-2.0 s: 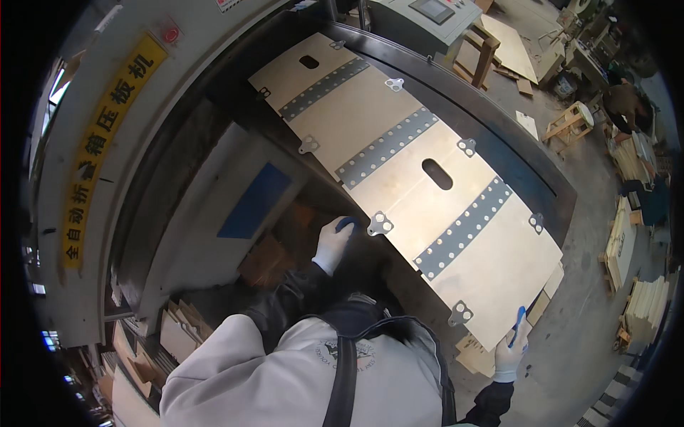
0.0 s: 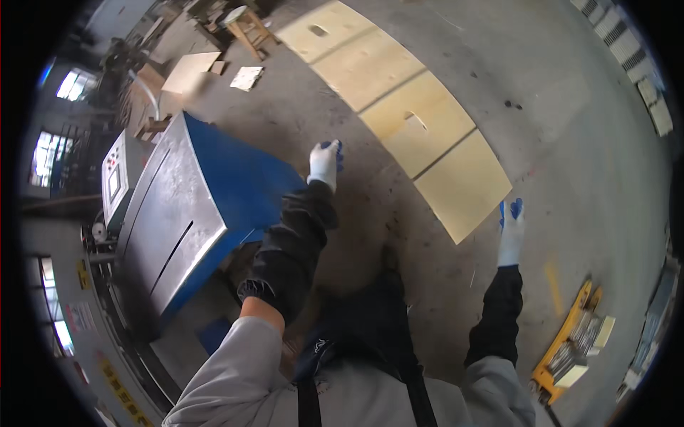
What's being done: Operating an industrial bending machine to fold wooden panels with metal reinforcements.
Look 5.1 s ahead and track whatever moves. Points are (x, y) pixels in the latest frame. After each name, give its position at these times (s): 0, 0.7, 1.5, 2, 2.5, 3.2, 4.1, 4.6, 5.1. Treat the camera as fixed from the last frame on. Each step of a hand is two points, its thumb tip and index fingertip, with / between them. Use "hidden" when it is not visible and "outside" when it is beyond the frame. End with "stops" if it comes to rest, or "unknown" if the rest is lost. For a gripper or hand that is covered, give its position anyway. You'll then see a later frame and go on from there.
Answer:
long four-section plywood panel with riveted metal strips: (393, 98) (375, 178) stops
plywood panel with two metal tabs: hidden hidden outside outside outside outside (176, 344) (149, 302) (149, 302)
left hand: (334, 146)/(336, 146) (304, 340)/(303, 339) (348, 378)/(353, 373) (376, 393)/(382, 389) outside outside (194, 372)/(193, 365) (212, 372)/(213, 368) (256, 391)/(260, 391)
right hand: (507, 206)/(503, 202) outside (252, 407)/(256, 404) (281, 395)/(280, 388) outside/(301, 426) (298, 417)/(297, 410) (262, 334)/(264, 326) (235, 342)/(240, 332) (213, 331)/(218, 321)

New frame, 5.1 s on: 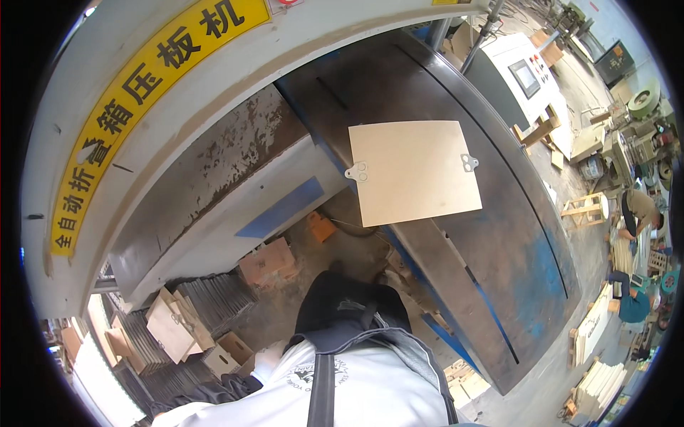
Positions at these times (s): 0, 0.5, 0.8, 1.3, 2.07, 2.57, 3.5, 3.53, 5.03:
plywood panel with two metal tabs: (414, 171) (414, 171) (414, 171) (414, 171) (412, 164) (396, 102) (371, 53) stops
left hand: (295, 353)/(289, 346) (299, 372)/(297, 367) (292, 375)/(295, 372) (298, 365)/(300, 357) (413, 231)/(418, 207) (406, 146)/(412, 126) (354, 89)/(349, 74) (355, 88)/(350, 73) (356, 83)/(352, 72)
right hand: (414, 362)/(418, 354) (427, 364)/(429, 353) (429, 365)/(430, 354) (447, 378)/(442, 364) (454, 213)/(471, 193) (439, 128)/(446, 119) (396, 68)/(416, 56) (397, 67)/(417, 55) (389, 70)/(415, 54)

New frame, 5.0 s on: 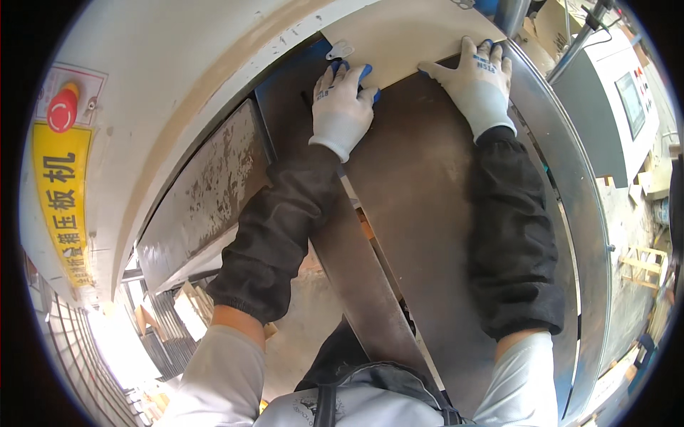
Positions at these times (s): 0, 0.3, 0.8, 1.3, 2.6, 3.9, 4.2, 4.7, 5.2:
plywood panel with two metal tabs: (406, 32) (403, 31) (406, 30) (406, 33) (405, 32) (406, 39) (417, 45) (417, 36) (468, 147)
left hand: (369, 88)/(362, 69) (371, 89)/(361, 66) (347, 187)/(339, 158) (342, 187)/(337, 159) (337, 187)/(337, 167) (332, 188)/(334, 168) (329, 185)/(330, 166) (322, 190)/(325, 172) (323, 187)/(307, 162)
right hand: (426, 63)/(473, 35) (424, 62)/(472, 34) (424, 59)/(471, 33) (420, 60)/(469, 34) (421, 59)/(470, 34) (421, 59)/(470, 35) (426, 57)/(475, 35) (456, 32)/(488, 25) (529, 174)/(526, 163)

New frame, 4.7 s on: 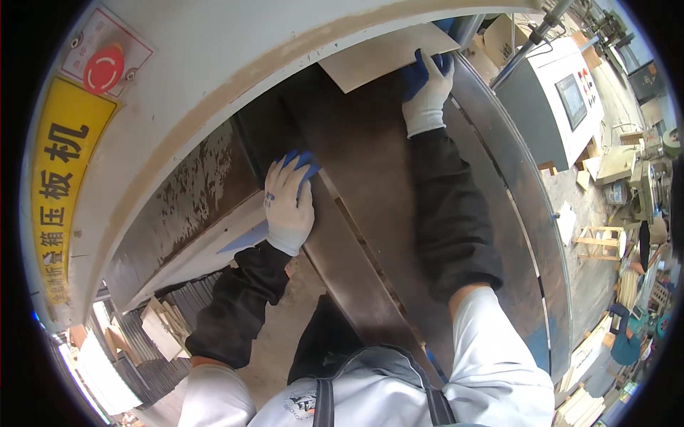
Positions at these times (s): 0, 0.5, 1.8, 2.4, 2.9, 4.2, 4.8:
plywood panel with two metal tabs: (385, 51) (424, 145) (442, 134) (438, 131) (435, 130) (440, 138) (438, 136)
left hand: (303, 182)/(306, 166) (307, 178)/(297, 154) (355, 109)/(336, 82) (343, 100)/(329, 78) (336, 102)/(324, 78) (354, 104)/(336, 82) (355, 104)/(333, 82)
right hand: (422, 51)/(447, 45) (478, 160)/(476, 153) (471, 184)/(509, 152) (457, 184)/(496, 155) (515, 151)/(529, 143) (465, 185)/(505, 153) (464, 186)/(505, 153)

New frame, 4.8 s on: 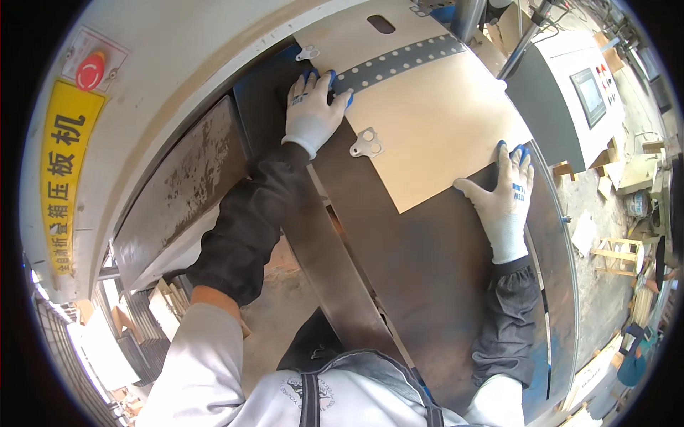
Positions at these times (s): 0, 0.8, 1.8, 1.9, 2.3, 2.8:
left hand: (348, 95)/(327, 73) (340, 100)/(321, 79) (311, 184)/(303, 158) (312, 185)/(303, 159) (314, 183)/(304, 158) (314, 179)/(303, 155)

